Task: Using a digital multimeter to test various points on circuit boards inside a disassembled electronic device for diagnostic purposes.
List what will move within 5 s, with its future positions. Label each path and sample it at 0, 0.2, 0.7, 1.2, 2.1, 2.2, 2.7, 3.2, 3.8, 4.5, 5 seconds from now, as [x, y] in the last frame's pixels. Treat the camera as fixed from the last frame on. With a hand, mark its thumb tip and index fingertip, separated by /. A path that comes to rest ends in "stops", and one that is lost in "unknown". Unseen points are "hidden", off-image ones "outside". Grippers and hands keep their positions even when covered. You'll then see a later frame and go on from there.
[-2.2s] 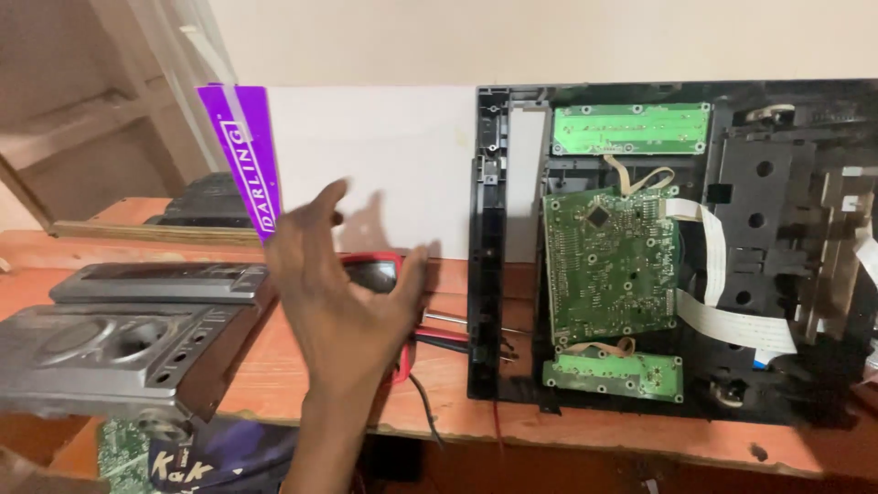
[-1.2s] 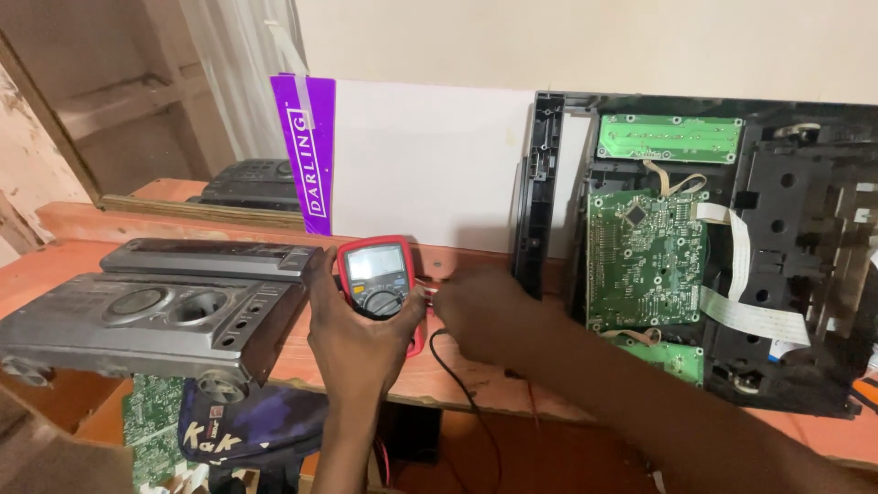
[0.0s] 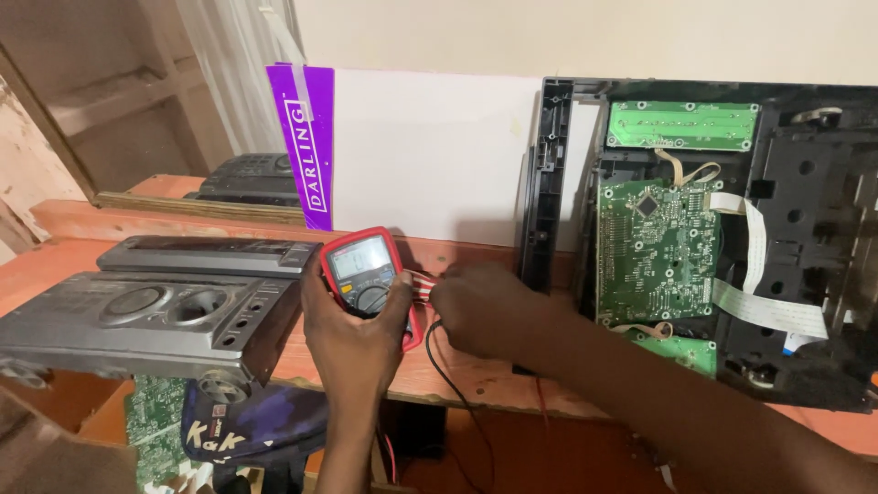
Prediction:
red digital multimeter: [370, 288] [372, 288] [384, 290] [398, 288] [395, 295] [395, 295] [395, 295] [395, 295] [395, 295] [395, 295] [419, 290]
red test probe: hidden hidden hidden hidden [480, 257] [480, 270] [472, 270] [459, 305] [549, 286] [384, 305] [376, 312]
black test probe: hidden hidden hidden [468, 263] [476, 272] [474, 279] [472, 282] [450, 326] [553, 264] [377, 294] [373, 309]
left hand: [402, 277]/[339, 247] [406, 280]/[322, 246] [420, 284]/[342, 256] [412, 270]/[377, 263] [484, 307]/[511, 295] [505, 272]/[501, 316] [497, 276]/[474, 329] [489, 314]/[461, 352] [590, 311]/[578, 325] [373, 278]/[405, 304] [354, 293]/[387, 311]
right hand: [459, 311]/[464, 320] [471, 308]/[459, 319] [449, 317]/[447, 296] [432, 248]/[475, 276] [481, 300]/[453, 243] [559, 249]/[534, 205] [509, 255]/[565, 197] [517, 240]/[549, 227] [588, 183]/[515, 225] [460, 320]/[460, 291] [437, 364]/[435, 305]

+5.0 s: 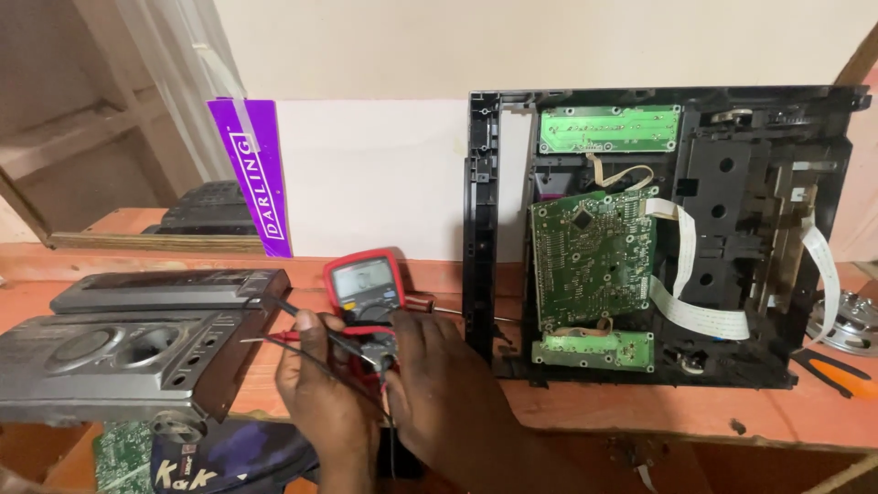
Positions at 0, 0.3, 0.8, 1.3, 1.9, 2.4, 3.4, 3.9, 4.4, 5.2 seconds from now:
red digital multimeter: [370, 307] [394, 306] [403, 315] stops
red test probe: [327, 333] [352, 328] [404, 369] [511, 264] [685, 246] [613, 153] [573, 158] [579, 170] [576, 176] [570, 172]
black test probe: [325, 331] [347, 317] [430, 340] [799, 339] [826, 233] [757, 172] [632, 178] [639, 174] [618, 173] [622, 179]
left hand: [302, 317]/[337, 331] [331, 307]/[368, 329] [449, 345]/[447, 321] [512, 277]/[541, 282] [653, 224]/[734, 215] [644, 139]/[648, 142] [590, 144]/[587, 138] [601, 149]/[596, 145] [599, 151]/[586, 183] [586, 149]/[580, 145]
right hand: [388, 380]/[383, 322] [402, 370]/[410, 339] [452, 345]/[440, 316] [764, 258]/[670, 251] [737, 174]/[712, 244] [711, 126]/[721, 125] [617, 181]/[626, 162] [624, 177]/[623, 156] [621, 182]/[622, 160] [602, 188]/[608, 159]

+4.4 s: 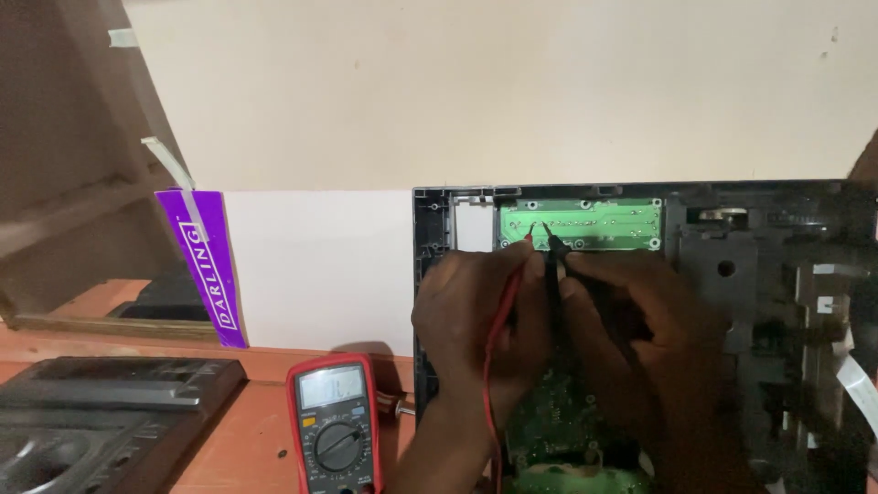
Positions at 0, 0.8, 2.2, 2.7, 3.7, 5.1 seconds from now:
red test probe: [513, 284] [502, 282] [518, 288] [529, 283] [529, 286] [541, 284]
black test probe: [571, 277] [574, 285] [589, 282] [590, 277] [589, 280] [602, 279]
left hand: [535, 258]/[529, 290] [515, 257]/[515, 248] [540, 268]/[540, 254] [545, 273]/[547, 258] [549, 274]/[548, 264] [562, 278]/[565, 258]
right hand: [574, 289]/[575, 262] [551, 295]/[558, 260] [577, 282]/[583, 262] [592, 285]/[595, 266] [585, 283]/[588, 267] [601, 279]/[609, 261]

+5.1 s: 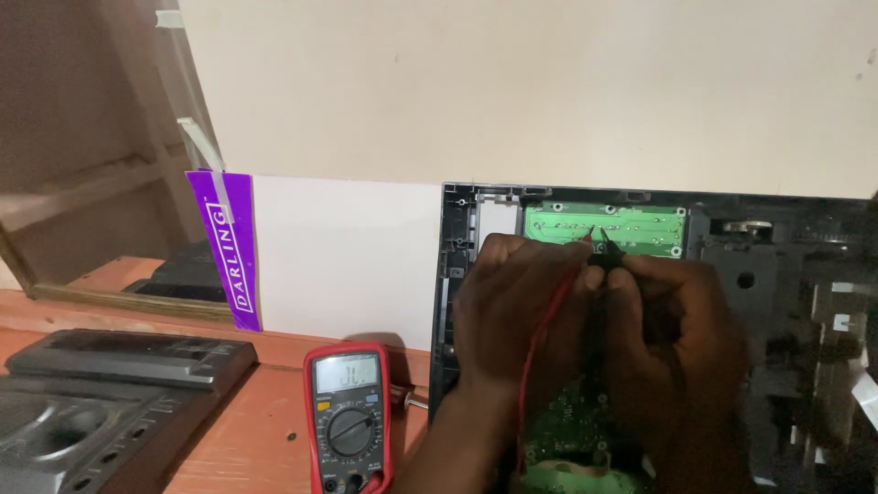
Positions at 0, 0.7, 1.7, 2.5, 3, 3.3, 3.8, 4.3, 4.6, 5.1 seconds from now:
red test probe: [567, 280] [571, 288] [571, 282] [579, 283] [588, 283] [610, 282] [599, 286] [607, 288] [623, 286] [657, 272]
black test probe: [623, 280] [642, 275] [647, 292] [647, 292] [692, 300] [669, 290] [679, 299] [678, 297] [715, 303] [705, 290]
left hand: [588, 275]/[590, 256] [586, 281]/[591, 262] [587, 277]/[590, 259] [592, 280]/[595, 270] [601, 279]/[601, 279] [633, 282]/[636, 261] [616, 287]/[627, 262] [639, 291]/[636, 261] [643, 297]/[648, 259] [667, 273]/[661, 245]
right hand: [622, 280]/[630, 263] [654, 278]/[653, 271] [634, 270]/[645, 267] [632, 282]/[640, 266] [678, 278]/[691, 267] [655, 288]/[671, 279] [661, 290]/[668, 271] [665, 290]/[670, 273] [699, 280]/[715, 269] [697, 281]/[707, 266]

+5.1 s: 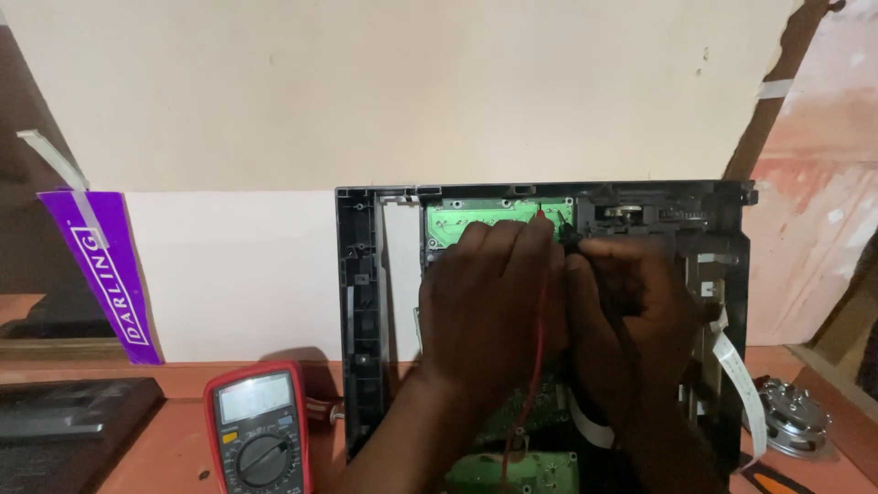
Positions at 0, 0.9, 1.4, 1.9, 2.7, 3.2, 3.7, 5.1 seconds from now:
red test probe: [542, 258] [534, 263] [528, 261] [526, 270] [520, 290] [522, 288] [523, 289] [525, 269]
black test probe: [589, 270] [584, 269] [584, 268] [593, 277] [595, 287] [595, 286] [594, 284] [588, 271]
left hand: [550, 258]/[544, 232] [551, 257]/[548, 236] [536, 256]/[543, 228] [537, 261]/[546, 241] [532, 270]/[535, 265] [531, 269]/[537, 274] [533, 271]/[537, 268] [536, 265]/[541, 242]

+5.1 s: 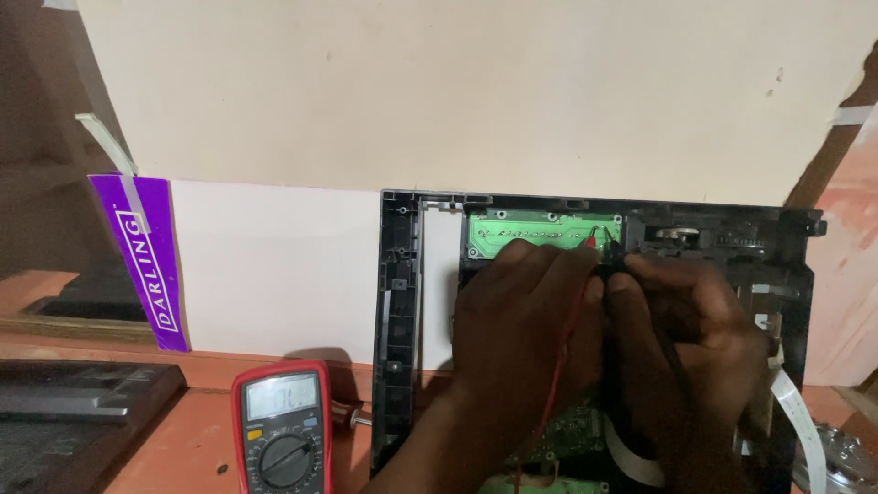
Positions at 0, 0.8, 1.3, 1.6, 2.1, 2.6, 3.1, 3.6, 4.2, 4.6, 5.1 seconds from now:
red test probe: [579, 287] [579, 309] [575, 309] [575, 311] [581, 309] [548, 284] [552, 291] [552, 291] [533, 290] [539, 286] [540, 289]
black test probe: [639, 292] [644, 303] [643, 304] [642, 304] [642, 305] [639, 293] [626, 289] [625, 289] [608, 290] stops
left hand: [592, 283]/[599, 260] [586, 291]/[590, 293] [590, 292]/[592, 297] [590, 292]/[595, 292] [592, 292]/[591, 301] [555, 275]/[563, 258] [562, 280]/[568, 271] [564, 281]/[568, 276] [528, 271]/[543, 260] [548, 276]/[559, 262] [548, 275]/[562, 262]
right hand: [628, 281]/[631, 269] [631, 285]/[637, 268] [626, 282]/[627, 271] [625, 283]/[626, 271] [628, 288]/[630, 271] [610, 277]/[632, 276] [614, 289]/[623, 266] [613, 289]/[616, 271] [599, 296]/[602, 271] [595, 289]/[600, 267] [593, 292]/[598, 269]

